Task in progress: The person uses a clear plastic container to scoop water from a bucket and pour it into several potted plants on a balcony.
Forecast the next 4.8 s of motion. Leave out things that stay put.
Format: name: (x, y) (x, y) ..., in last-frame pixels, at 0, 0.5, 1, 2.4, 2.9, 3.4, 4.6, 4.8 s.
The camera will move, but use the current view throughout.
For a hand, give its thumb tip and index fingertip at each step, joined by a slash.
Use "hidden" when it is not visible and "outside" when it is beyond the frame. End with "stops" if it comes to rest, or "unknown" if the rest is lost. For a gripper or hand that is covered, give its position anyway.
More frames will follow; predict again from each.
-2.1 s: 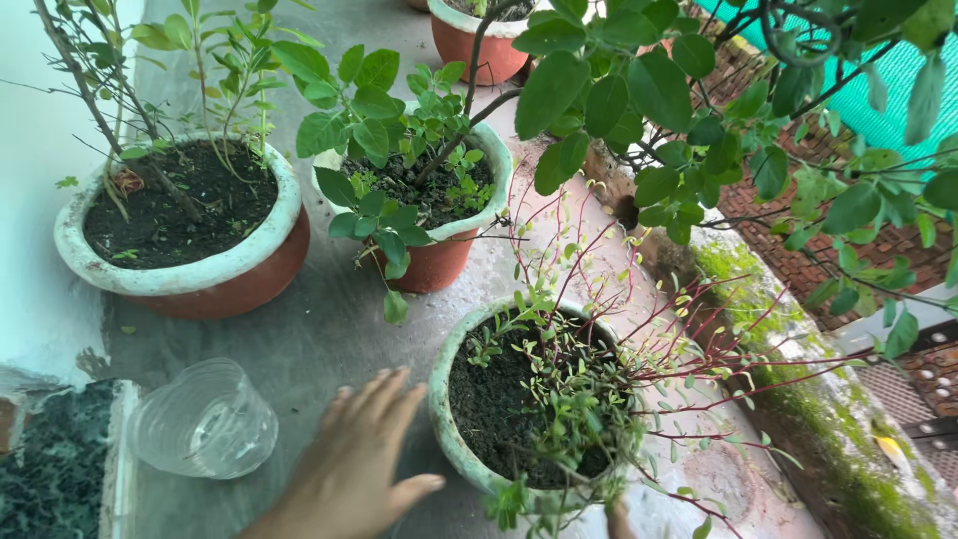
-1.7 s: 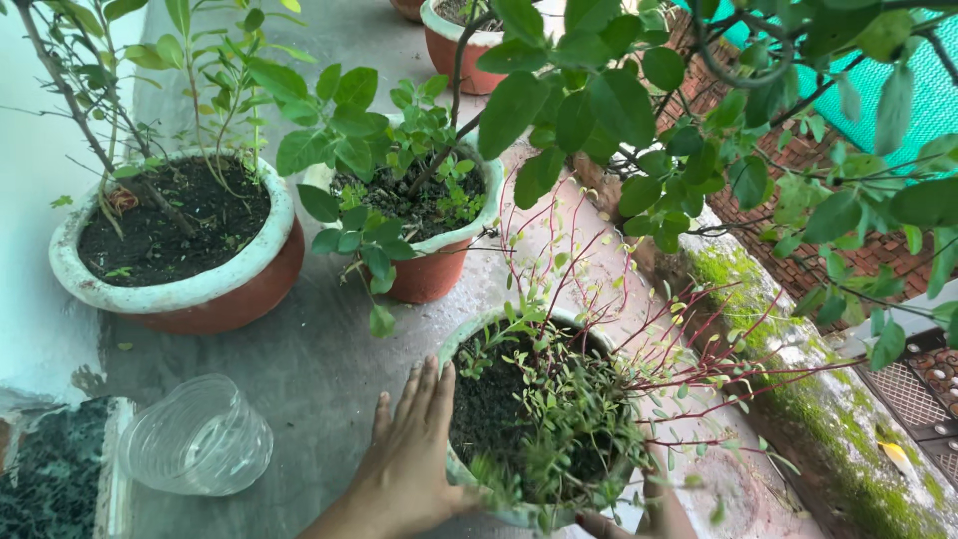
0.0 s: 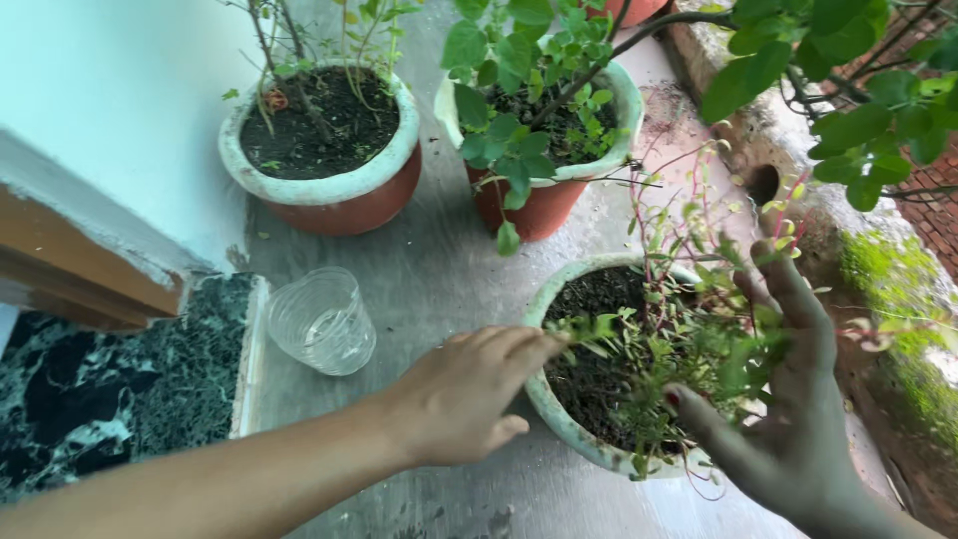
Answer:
clear plastic container: (322, 323) (316, 327) (310, 331) (578, 396) (581, 404) (527, 420) outside hidden
left hand: (523, 429)/(557, 336) (385, 346)/(377, 276) (307, 369)/(287, 318) (615, 403)/(562, 347) (644, 388)/(590, 331) (631, 413)/(568, 353) unknown
right hand: (671, 390)/(781, 260) (427, 345)/(386, 256) (439, 417)/(406, 338) unknown

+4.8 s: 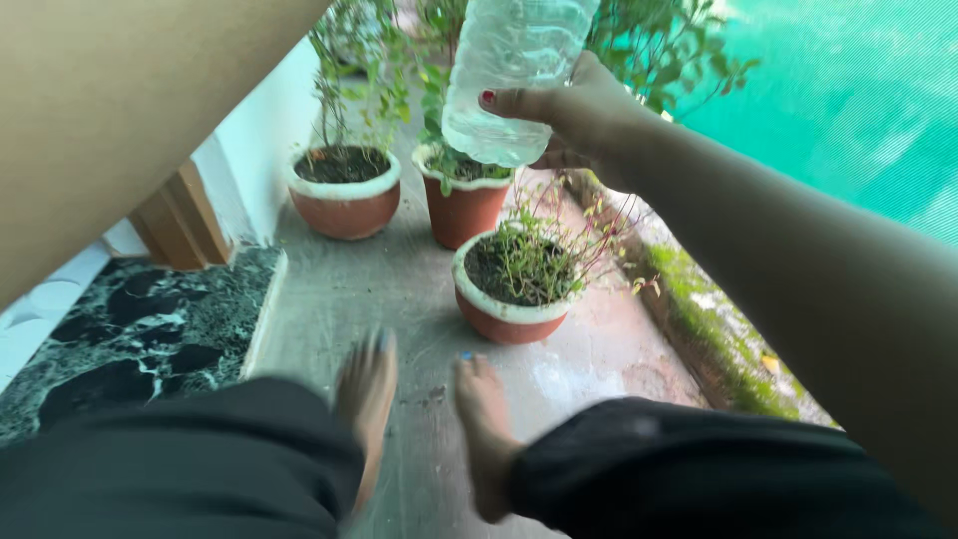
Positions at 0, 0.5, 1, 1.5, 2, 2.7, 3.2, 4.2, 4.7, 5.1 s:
clear plastic container: (513, 72) (547, 41) (491, 153) (480, 211) (472, 222) (447, 229) (453, 215) (462, 226) stops
right hand: (490, 104)/(495, 79) (519, 91)/(549, 76) (482, 183)/(499, 153) (479, 214)/(490, 199) (469, 226)/(482, 209) (537, 218)/(543, 204) (522, 207)/(535, 192) (524, 226)/(551, 191) stops

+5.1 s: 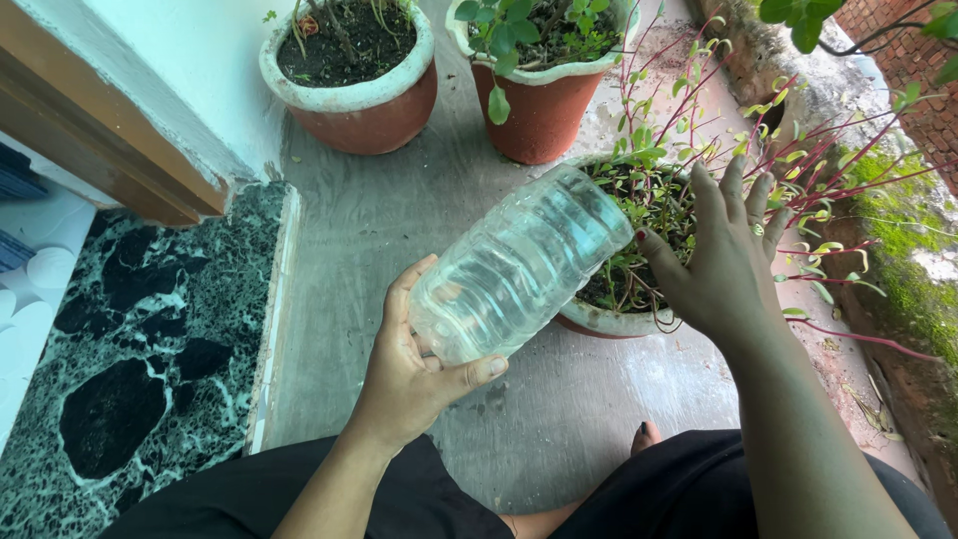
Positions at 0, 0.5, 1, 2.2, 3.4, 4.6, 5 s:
clear plastic container: (519, 266) (515, 265) (486, 262) (521, 241) (545, 195) (563, 170) (626, 141)
left hand: (495, 359)/(433, 259) (493, 357)/(430, 260) (472, 344)/(408, 253) (506, 321)/(442, 225) (522, 270)/(463, 162) (544, 244)/(486, 164) (617, 231)/(540, 156)
right hand: (641, 239)/(702, 166) (640, 241)/(698, 168) (686, 216)/(714, 159) (689, 212)/(719, 153) (695, 185)/(705, 148) (698, 178)/(708, 141) (659, 187)/(720, 118)

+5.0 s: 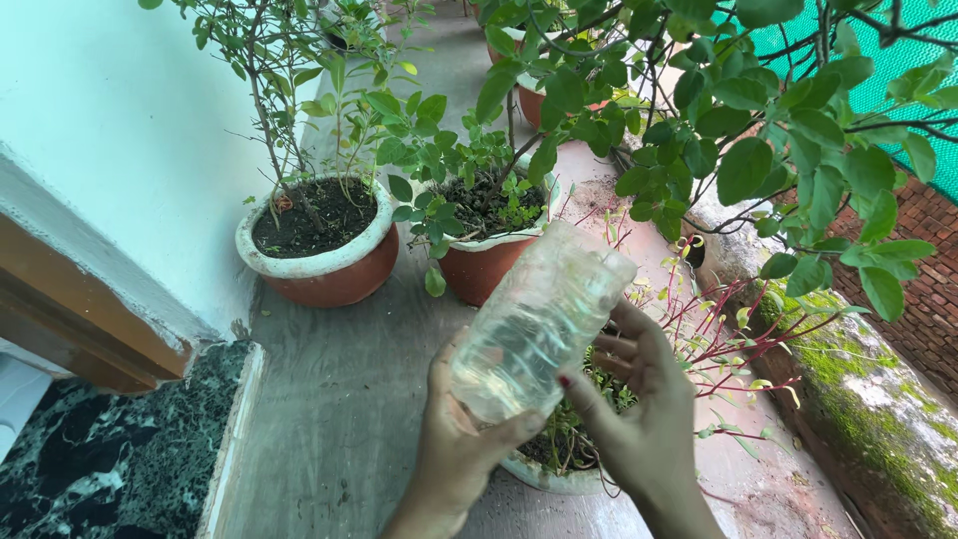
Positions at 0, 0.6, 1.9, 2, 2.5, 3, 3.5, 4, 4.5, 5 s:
clear plastic container: (539, 326) (601, 356) (559, 204) (559, 204) (555, 195) (546, 184) (526, 195) (523, 200) (530, 199) (535, 190)
left hand: (534, 417)/(471, 334) (468, 454)/(453, 393) (415, 386)/(400, 361) (414, 386)/(400, 361) (412, 386)/(395, 360) (373, 326)/(351, 281) (366, 339)/(348, 298) (358, 341)/(340, 301) stops
right hand: (570, 371)/(615, 306) (575, 380)/(641, 307) (521, 229)/(572, 154) (521, 230)/(573, 176) (519, 213)/(570, 150) (509, 206)/(556, 138) (495, 217)/(523, 107) (493, 225)/(533, 139) (497, 222)/(540, 148) (501, 219)/(552, 120)

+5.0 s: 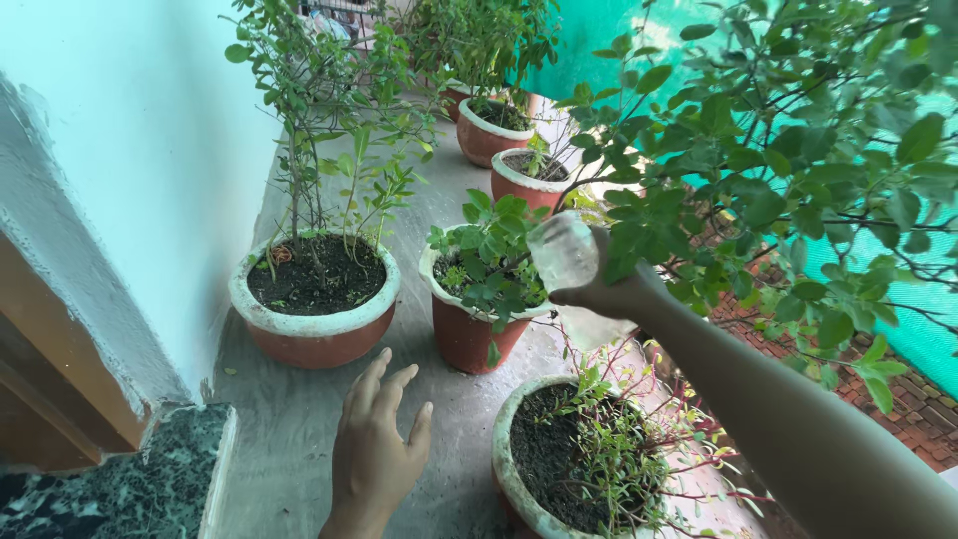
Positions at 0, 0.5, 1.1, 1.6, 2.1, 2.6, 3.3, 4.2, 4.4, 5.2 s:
clear plastic container: (581, 279) (545, 426) hidden hidden hidden hidden hidden hidden hidden hidden
left hand: (426, 412)/(408, 368) (514, 525)/(440, 383) unknown
right hand: (553, 300)/(595, 222) (536, 502)/(592, 338) unknown

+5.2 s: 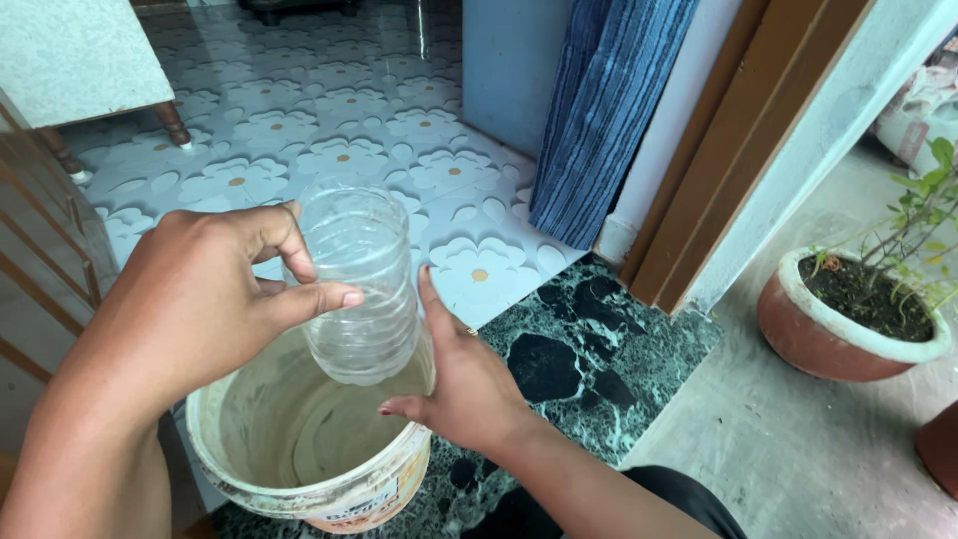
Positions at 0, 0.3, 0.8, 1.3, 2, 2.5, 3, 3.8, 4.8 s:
clear plastic container: (356, 287) (356, 293) (327, 280) (327, 294) (307, 289) hidden hidden outside outside
left hand: (357, 296)/(293, 285) (352, 309)/(294, 275) (377, 386)/(216, 221) (374, 364)/(221, 240) (362, 343)/(221, 238) unknown
right hand: (377, 415)/(434, 267) (342, 366)/(410, 224) (316, 365)/(368, 228) (324, 368)/(369, 236) (383, 338)/(400, 269) (679, 354)/(682, 309) outside outside outside

